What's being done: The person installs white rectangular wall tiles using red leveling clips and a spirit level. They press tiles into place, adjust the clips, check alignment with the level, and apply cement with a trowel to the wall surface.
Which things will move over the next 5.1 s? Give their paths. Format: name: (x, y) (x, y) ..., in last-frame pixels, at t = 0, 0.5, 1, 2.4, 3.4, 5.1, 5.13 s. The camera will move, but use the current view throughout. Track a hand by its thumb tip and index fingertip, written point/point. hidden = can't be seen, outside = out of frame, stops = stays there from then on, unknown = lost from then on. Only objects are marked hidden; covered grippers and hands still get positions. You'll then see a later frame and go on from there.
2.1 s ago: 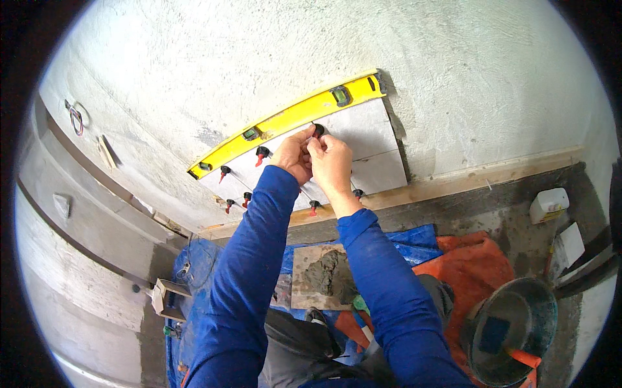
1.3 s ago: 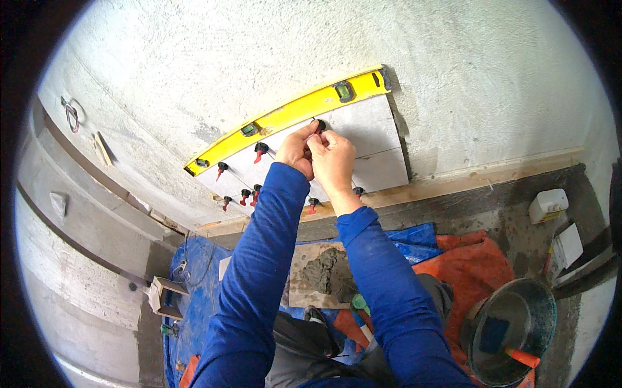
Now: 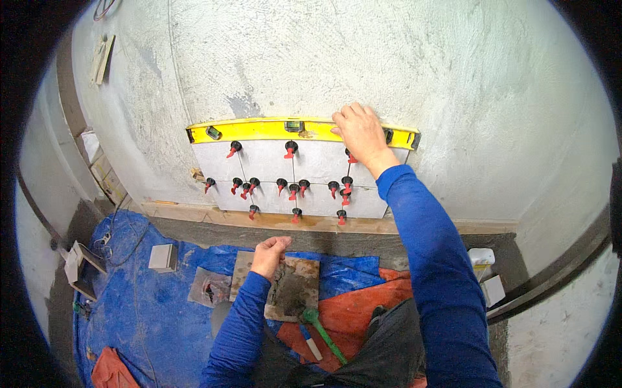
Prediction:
yellow spirit level: (301, 131) (340, 95) (508, 236) (476, 248) stops
left hand: (285, 239)/(289, 242) (289, 240)/(293, 241) (266, 251)/(270, 252) (315, 288)/(310, 276) (311, 291)/(307, 277) (307, 297)/(304, 284) (308, 298)/(304, 285)
right hand: (339, 125)/(339, 123) (417, 136)/(418, 124) (484, 254)/(496, 246) (477, 242)/(487, 235) (338, 191)/(336, 183) (351, 182)/(365, 188) (351, 183)/(365, 188)

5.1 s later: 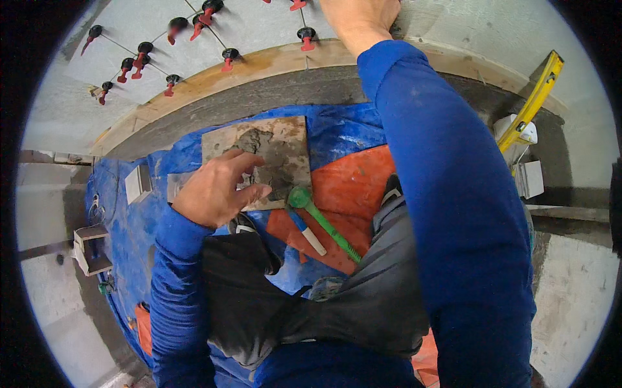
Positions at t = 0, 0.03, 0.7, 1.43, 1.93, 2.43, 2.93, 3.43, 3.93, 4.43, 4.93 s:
left hand: (264, 189)/(258, 164) (265, 190)/(259, 166) (243, 194)/(238, 168) (219, 207)/(214, 176) (254, 199)/(246, 172) (251, 207)/(245, 175) (237, 209)/(230, 175) (258, 195)/(252, 166) (262, 189)/(254, 162) (264, 175)/(260, 150) (251, 189)/(246, 163)
right hand: outside outside (445, 3)/(456, 23) (498, 233)/(501, 235) (479, 228)/(479, 228) (486, 229)/(485, 229) (515, 211)/(524, 217) (390, 33)/(395, 26) outside outside (386, 1)/outside

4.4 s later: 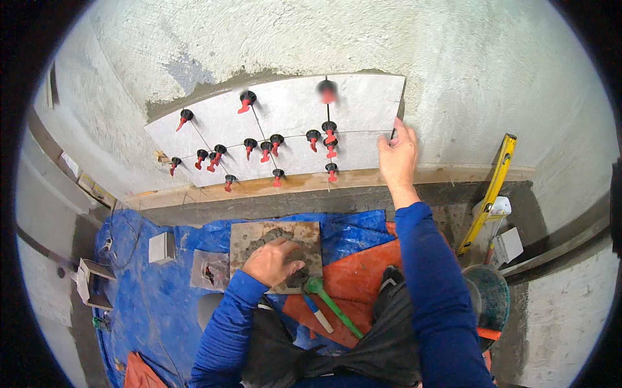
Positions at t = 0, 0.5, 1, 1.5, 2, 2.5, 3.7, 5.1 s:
trowel with blue and white handle: (310, 303) (310, 303) (310, 303) (310, 303) (310, 303) (310, 303) (461, 188) (456, 141)
left hand: (300, 266)/(297, 249) (289, 275)/(284, 257) (248, 266)/(243, 250) (262, 271)/(254, 259) (265, 272)/(258, 258) (264, 280)/(259, 263) (254, 270)/(247, 258) (256, 269)/(247, 259)
right hand: (383, 137)/(396, 118) (383, 143)/(393, 129) (375, 142)/(383, 128) (383, 131)/(382, 128) (328, 275)/(332, 277) (320, 287)/(321, 286) (459, 195)/(459, 194) (457, 142)/(454, 139)

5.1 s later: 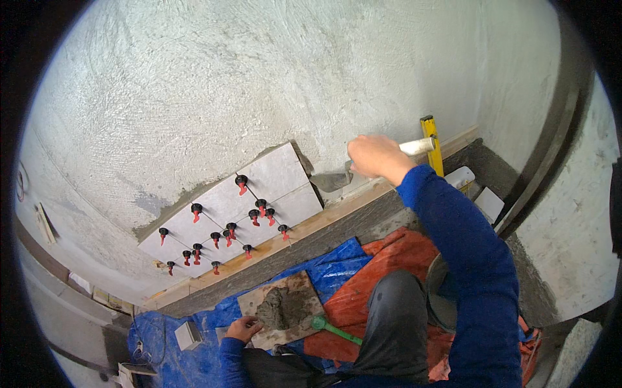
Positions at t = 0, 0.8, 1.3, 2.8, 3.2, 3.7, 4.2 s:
trowel with blue and white handle: (358, 165) (348, 142) (355, 139) (282, 121) (289, 128) (295, 131) (314, 129)
left hand: (262, 326)/(254, 321) (266, 322)/(258, 317) (264, 324)/(257, 320) (270, 322)/(261, 316) (271, 322)/(262, 315) (270, 322)/(261, 316) (178, 237)/(170, 229)
right hand: (362, 163)/(361, 161) (354, 147)/(359, 140) (357, 146)/(363, 141) (303, 129)/(294, 122) (308, 133)/(299, 127) (315, 135)/(307, 128) (326, 137)/(318, 131)

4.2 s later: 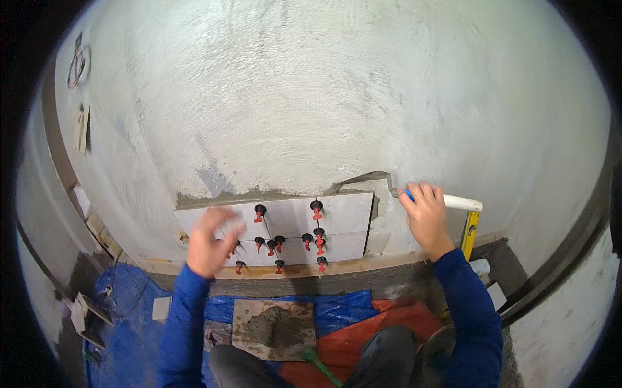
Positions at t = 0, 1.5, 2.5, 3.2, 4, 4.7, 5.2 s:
trowel with blue and white handle: (406, 194) (424, 222) (426, 197) (423, 211) (415, 234) (402, 233) (403, 238)
left hand: (238, 229)/(233, 217) (264, 92)/(254, 63) (276, 97)/(262, 66) stops
right hand: (406, 202)/(402, 195) (422, 231)/(419, 220) (430, 204)/(422, 192) (429, 219)/(425, 207) (411, 239)/(417, 222) (400, 239)/(402, 224) (402, 245)/(404, 229)

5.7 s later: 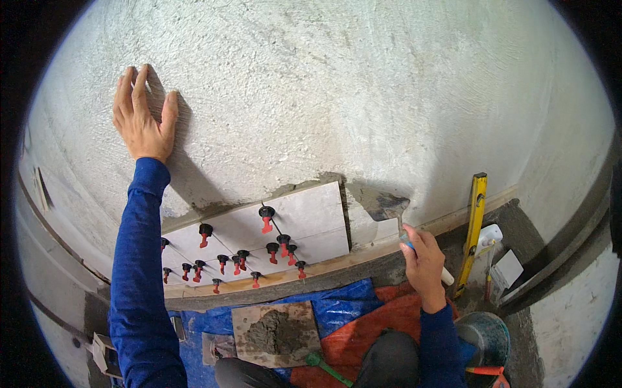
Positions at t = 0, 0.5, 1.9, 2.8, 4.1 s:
trowel with blue and white handle: (406, 239) (394, 232) (421, 229) (428, 164) (274, 142)
left hand: (175, 92)/(148, 66) (174, 93)/(148, 66) (168, 92)/(146, 65) (279, 300)/(277, 283) (308, 331)/(303, 308)
right hand: (405, 246)/(407, 227) (392, 237)/(391, 220) (417, 237)/(419, 226) (427, 169)/(433, 159) (258, 160)/(265, 150)

